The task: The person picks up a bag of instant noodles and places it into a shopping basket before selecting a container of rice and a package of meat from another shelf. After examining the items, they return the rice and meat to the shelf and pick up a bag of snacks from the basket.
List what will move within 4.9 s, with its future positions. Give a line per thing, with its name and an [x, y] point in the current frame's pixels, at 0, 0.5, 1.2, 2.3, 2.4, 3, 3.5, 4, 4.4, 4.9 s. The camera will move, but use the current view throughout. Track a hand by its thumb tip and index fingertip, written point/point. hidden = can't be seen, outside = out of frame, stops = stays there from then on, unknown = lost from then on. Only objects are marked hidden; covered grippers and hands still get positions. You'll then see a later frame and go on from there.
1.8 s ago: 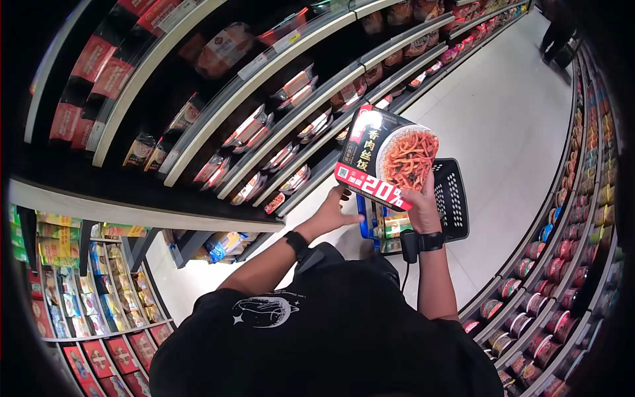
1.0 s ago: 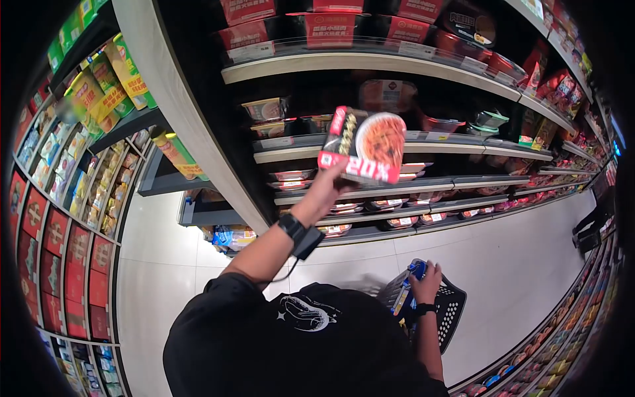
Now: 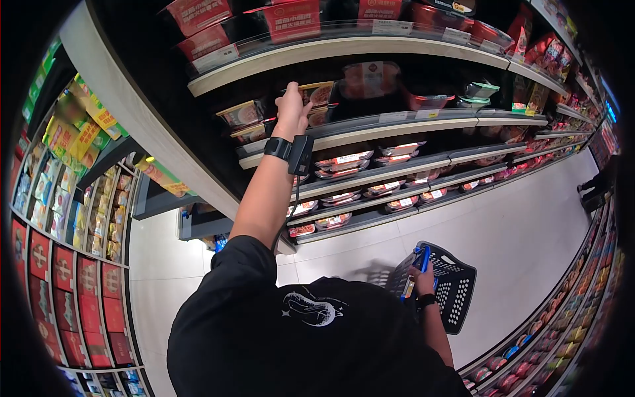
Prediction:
orange and white rice meal tray: hidden hidden [427, 290] [431, 291] [431, 290] [455, 272] [515, 252] [485, 262] [438, 214] [403, 193]
black shopping basket with blue handle: [437, 288] [443, 289] [423, 278] [428, 271] [425, 272] [435, 269] [438, 289] [478, 308] [460, 302] [463, 294]
left hand: [292, 84]/[297, 86] [383, 215]/[382, 211] [405, 250]/[401, 253] [400, 241]/[395, 244] [402, 242]/[395, 244] [402, 242]/[396, 243] [420, 260]/[413, 262] [451, 243]/[453, 241] [412, 210]/[418, 212] [378, 198]/[386, 197]
right hand: [412, 268]/[419, 262] [414, 257]/[419, 255] [386, 374]/[384, 376] [406, 306]/[406, 319] [406, 305]/[410, 318] [425, 304]/[427, 308] [482, 295]/[486, 283] [499, 278]/[498, 262] [447, 266]/[446, 265] [435, 266]/[437, 263]

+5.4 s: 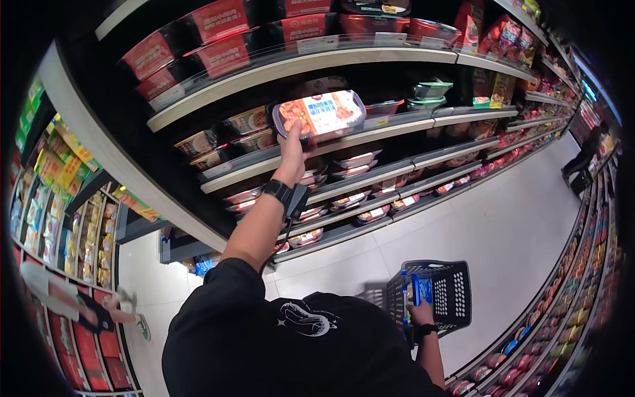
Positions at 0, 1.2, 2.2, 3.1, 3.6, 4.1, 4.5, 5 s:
orange and white rice meal tray: [319, 114] [326, 119] [340, 116] [325, 119] [328, 117] stops
black shopping basket with blue handle: [432, 298] [432, 292] [444, 293] [469, 264] [473, 259] [478, 255] stops
left hand: [298, 122]/[300, 124] [309, 116]/[297, 123] [332, 119]/[337, 112] [348, 118]/[343, 110] [348, 117]/[341, 108] [314, 114]/[301, 117] [317, 113]/[293, 117] [322, 112]/[302, 111]
right hand: [408, 306]/[412, 301] [416, 306]/[420, 300] [418, 306]/[424, 299] [472, 283]/[475, 282] [478, 277]/[479, 277] [481, 272]/[482, 271] stops

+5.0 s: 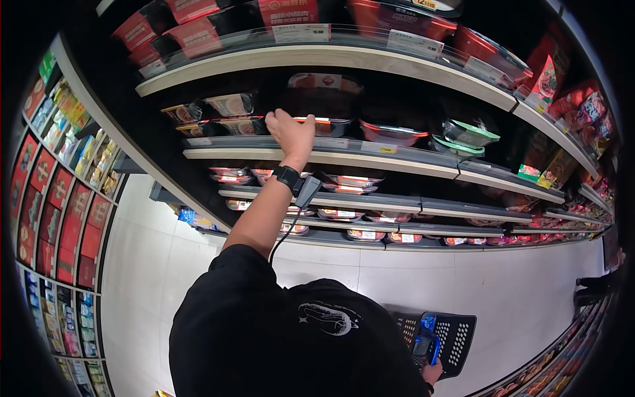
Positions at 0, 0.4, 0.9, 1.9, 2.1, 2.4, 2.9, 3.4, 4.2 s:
orange and white rice meal tray: [325, 88] [330, 89] [330, 85] [332, 81] [329, 87] [326, 97] [340, 98] [345, 114] hidden
black shopping basket with blue handle: [437, 342] [434, 343] [432, 338] [434, 341] [435, 343] [434, 344] [431, 347] [430, 339] [438, 361]
left hand: [306, 117]/[282, 110] [320, 83]/[316, 69] [314, 74]/[310, 62] [309, 59]/[301, 51] [303, 62]/[294, 52] [313, 59]/[305, 48] [363, 98]/[357, 86] [348, 110]/[350, 103] [433, 345]/[445, 330]
right hand: [424, 360]/[427, 359] [424, 359]/[427, 360] [424, 358]/[426, 359] [426, 359]/[427, 361] [423, 360]/[426, 361] [425, 361]/[428, 362] [425, 362]/[429, 362] [427, 362]/[430, 362] [414, 363]/[407, 360]

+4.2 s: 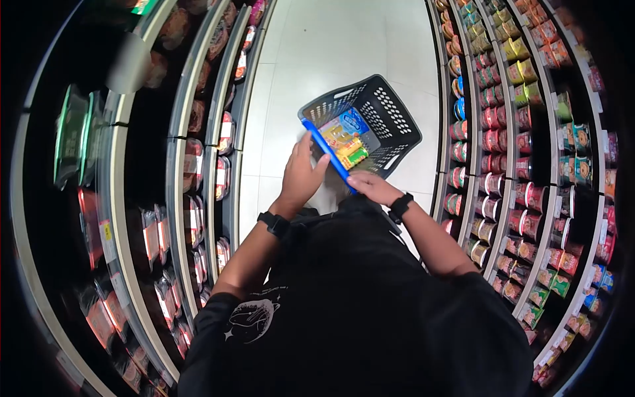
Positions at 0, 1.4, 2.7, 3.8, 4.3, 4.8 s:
black shopping basket with blue handle: [362, 129] [350, 122] [414, 127] stops
blue bag of ice pops: [343, 128] [342, 128] [494, 170] [404, 294] [424, 287] [424, 279]
left hand: [325, 158]/[308, 136] [328, 123]/[305, 124] [454, 218]/[428, 171] [399, 330]/[392, 292] [432, 323]/[424, 285] [456, 309]/[435, 280]
right hand: [351, 176]/[348, 178] [361, 125]/[358, 130] [528, 165]/[514, 173] [432, 267]/[394, 253] [451, 254]/[412, 245] [450, 250]/[413, 238]

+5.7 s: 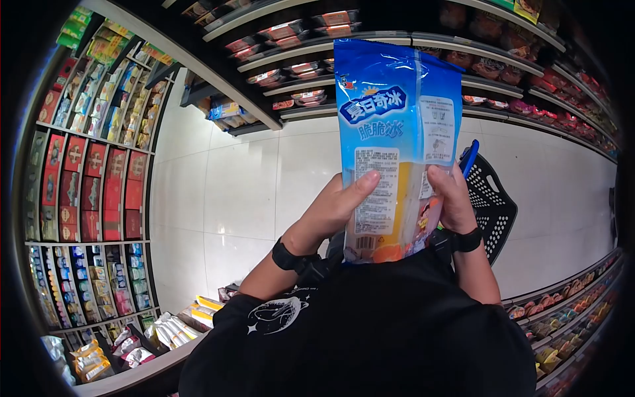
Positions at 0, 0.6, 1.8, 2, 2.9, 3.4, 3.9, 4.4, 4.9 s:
blue bag of ice pops: [396, 151] [394, 151] [392, 147] [391, 148] [406, 136] [400, 137] stops
left hand: [376, 170]/[391, 166] [372, 169]/[389, 168] [387, 180]/[391, 165] [386, 177]/[390, 163] [399, 165]/[402, 153] unknown

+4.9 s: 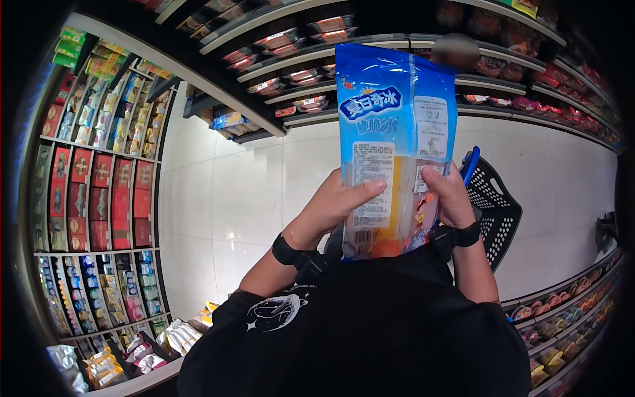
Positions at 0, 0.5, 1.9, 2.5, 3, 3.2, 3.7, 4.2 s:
blue bag of ice pops: [394, 152] [386, 145] [193, 129] [185, 148] [172, 139] [172, 135] [162, 146] [145, 155]
left hand: [384, 181]/[390, 166] [376, 172]/[384, 160] [179, 144]/[207, 119] [168, 157]/[187, 139] [159, 153]/[174, 139] [162, 151]/[175, 139] [148, 163]/[158, 148] [139, 163]/[147, 157]
right hand: [425, 169]/[418, 145] [418, 159]/[411, 136] [204, 151]/[199, 131] [186, 137]/[193, 135] [178, 121]/[184, 118] [173, 117]/[180, 114] [168, 133]/[170, 135] [146, 146]/[151, 146]

